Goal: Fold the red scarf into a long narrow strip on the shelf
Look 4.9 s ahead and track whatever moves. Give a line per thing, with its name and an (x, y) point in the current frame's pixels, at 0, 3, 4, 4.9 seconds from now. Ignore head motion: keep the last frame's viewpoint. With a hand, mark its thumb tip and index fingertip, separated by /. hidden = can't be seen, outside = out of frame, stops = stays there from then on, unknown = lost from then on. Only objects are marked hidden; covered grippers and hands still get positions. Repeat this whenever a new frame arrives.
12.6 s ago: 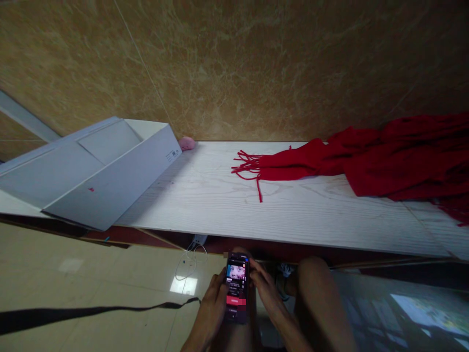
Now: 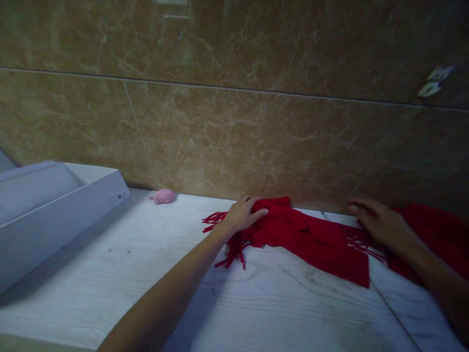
red fringed scarf: (308, 237) hidden (285, 233) (263, 247)

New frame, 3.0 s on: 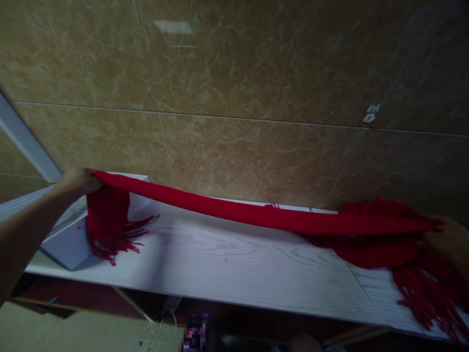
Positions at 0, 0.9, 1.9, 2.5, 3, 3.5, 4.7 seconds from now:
red fringed scarf: hidden (278, 223) (261, 234) (254, 232) (250, 210) (249, 225) (241, 230)

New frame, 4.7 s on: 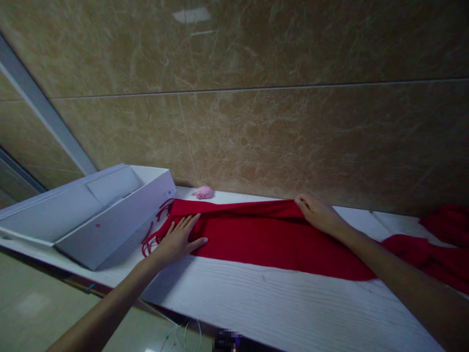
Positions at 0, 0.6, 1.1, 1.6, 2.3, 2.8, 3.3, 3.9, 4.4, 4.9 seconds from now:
red fringed scarf: (278, 238) (272, 251) (270, 253) (272, 259) (292, 272) (300, 271) (298, 271) (295, 257) (286, 255) (282, 258)
left hand: (206, 237)/(200, 214) (176, 226)/(181, 218) (177, 180)/(178, 181) (212, 240)/(213, 224) (185, 235)/(184, 236) (196, 236)/(191, 237) (166, 236)/(172, 230) (190, 224)/(192, 211) (327, 315)/(321, 297) (341, 333)/(344, 334)
right hand: (295, 200)/(294, 207) (256, 248)/(249, 235) (259, 267)/(250, 244) (269, 276)/(262, 246) (305, 286)/(295, 253) (298, 281)/(291, 248) (275, 280)/(271, 247) (318, 287)/(305, 261) (332, 246)/(326, 240) (331, 203)/(329, 204)

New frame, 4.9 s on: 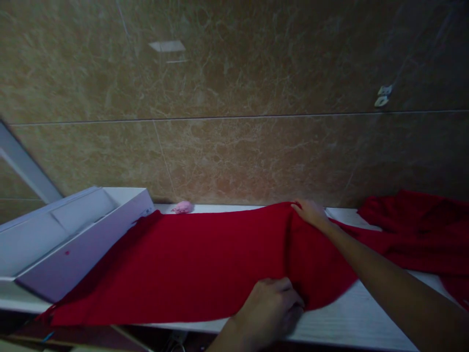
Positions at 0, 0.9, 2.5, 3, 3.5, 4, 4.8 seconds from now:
red fringed scarf: (256, 259) (270, 265) (268, 270) (265, 269) (265, 259) (266, 262) hidden
left hand: (298, 311)/(302, 311) (231, 269)/(229, 246) (287, 233)/(288, 231) (286, 249)/(291, 242) (245, 273)/(249, 274) (242, 272)/(246, 272) (236, 265)/(240, 265)
right hand: (292, 205)/(292, 207) (322, 283)/(308, 272) unknown

